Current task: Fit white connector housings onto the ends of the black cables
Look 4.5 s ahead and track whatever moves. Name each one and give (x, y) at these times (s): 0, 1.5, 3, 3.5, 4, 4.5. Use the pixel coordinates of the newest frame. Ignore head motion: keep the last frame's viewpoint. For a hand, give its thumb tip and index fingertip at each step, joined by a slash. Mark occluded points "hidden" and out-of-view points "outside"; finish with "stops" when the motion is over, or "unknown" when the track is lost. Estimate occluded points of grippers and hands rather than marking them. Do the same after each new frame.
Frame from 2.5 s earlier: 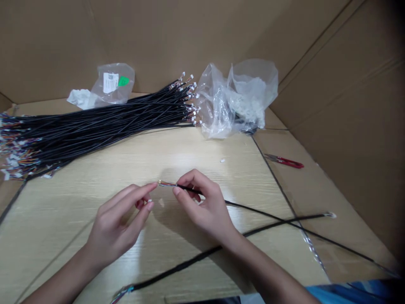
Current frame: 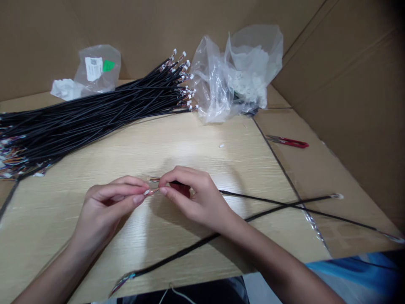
thin black cable with coloured wire ends: (258, 198) (258, 200) (254, 200) (254, 201) (254, 202) (251, 204)
left hand: (146, 196)/(145, 193) (147, 200)/(149, 196) (150, 204)/(152, 196) (150, 204)/(151, 201) (149, 204)/(149, 201) (148, 201)/(149, 196)
right hand: (161, 189)/(158, 191) (161, 196)/(157, 199) (162, 197)/(156, 201) (162, 196)/(155, 200) (160, 197)/(154, 201) (165, 190)/(151, 186)

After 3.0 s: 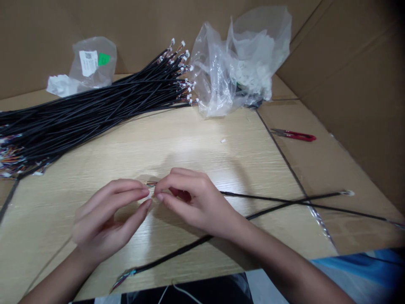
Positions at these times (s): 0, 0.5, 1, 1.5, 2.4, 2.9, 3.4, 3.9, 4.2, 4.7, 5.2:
thin black cable with coloured wire ends: (258, 198) (258, 198) (258, 199) (254, 201) (256, 201) (256, 202) (255, 205) stops
small white connector housing: (150, 193) (150, 193) (149, 194) (146, 192) (146, 190) (145, 190) (144, 186) stops
left hand: (149, 202)/(150, 194) (149, 202)/(149, 200) (148, 202)/(147, 200) (147, 199)/(147, 194) (146, 197)/(145, 190) (146, 194)/(143, 188) (149, 197)/(144, 191) (145, 195)/(138, 186) (147, 196)/(141, 187) stops
right hand: (161, 195)/(155, 199) (161, 194)/(154, 198) (159, 195)/(153, 199) (164, 187)/(149, 183) (163, 183)/(153, 176) (163, 183)/(153, 176) (163, 184)/(154, 177) stops

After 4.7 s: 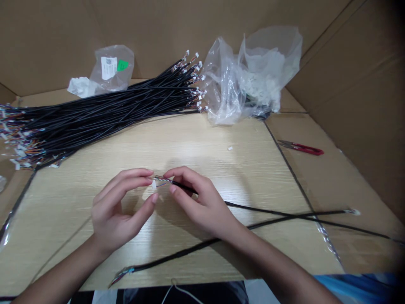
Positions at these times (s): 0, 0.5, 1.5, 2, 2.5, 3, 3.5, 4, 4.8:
small white connector housing: (154, 184) (154, 183) (154, 183) (156, 182) (155, 186) (158, 191) (159, 192) (158, 192) (157, 189)
left hand: (156, 194)/(153, 184) (155, 193)/(154, 186) (157, 198)/(157, 192) (160, 206)/(162, 202) (155, 190)/(156, 188) (160, 193)/(158, 198) (158, 194)/(158, 198) (158, 193)/(158, 198) (157, 191)/(159, 193)
right hand: (170, 186)/(162, 181) (170, 185)/(163, 180) (169, 185)/(162, 177) (167, 183)/(160, 185) (166, 187)/(160, 189) (166, 186)/(164, 192) stops

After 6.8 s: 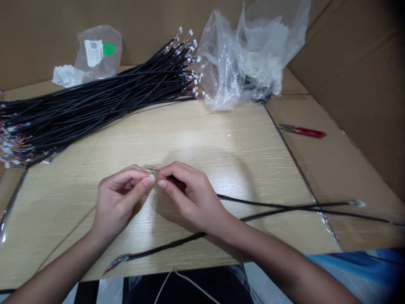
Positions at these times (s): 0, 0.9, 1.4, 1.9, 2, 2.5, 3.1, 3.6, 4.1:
thin black cable with coloured wire ends: (258, 204) (260, 203) (261, 204) (261, 207) (260, 207) (268, 210) (267, 209) (261, 201) (260, 199)
small white connector housing: (152, 177) (153, 178) (154, 181) (155, 183) (156, 183) (158, 187) (151, 183) (151, 187) (151, 188)
left hand: (152, 181)/(154, 183) (151, 180)/(151, 179) (151, 184)/(155, 181) (150, 184)/(153, 182) (150, 185)/(154, 182) (153, 188)/(157, 187) (153, 181)/(156, 183) (153, 186)/(158, 189) (151, 188)/(155, 191)
right hand: (159, 181)/(157, 186) (163, 175)/(156, 178) (163, 176)/(156, 179) (163, 177)/(159, 172) (163, 176)/(158, 169) (159, 174)/(161, 177) (158, 181)/(163, 185) (161, 188)/(164, 192) (162, 190)/(163, 194)

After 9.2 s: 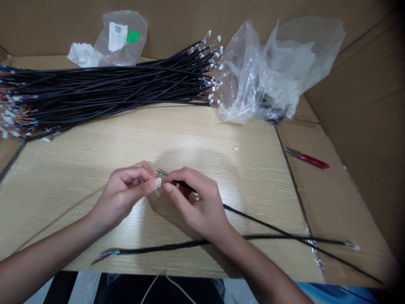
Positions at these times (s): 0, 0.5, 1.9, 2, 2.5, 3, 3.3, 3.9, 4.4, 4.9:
thin black cable with coloured wire ends: (258, 222) (256, 221) (264, 227) (266, 229) (272, 235) (268, 233) (266, 234) stops
small white connector housing: (159, 182) (158, 181) (160, 183) (158, 183) (161, 187) (161, 187) (162, 188) (165, 192) stops
left hand: (161, 182)/(157, 191) (161, 181)/(156, 190) (155, 184)/(157, 182) (154, 183)/(157, 182) (153, 184)/(159, 186) (153, 185)/(160, 187) (152, 187)/(159, 187) (159, 194)/(165, 189) stops
right hand: (165, 184)/(165, 189) (166, 187)/(163, 192) (170, 180)/(169, 180) (170, 180)/(169, 179) (171, 181)/(169, 178) (170, 182)/(169, 179) (168, 180)/(164, 177) (168, 182)/(163, 183) (168, 182)/(162, 178) (166, 183)/(162, 177)

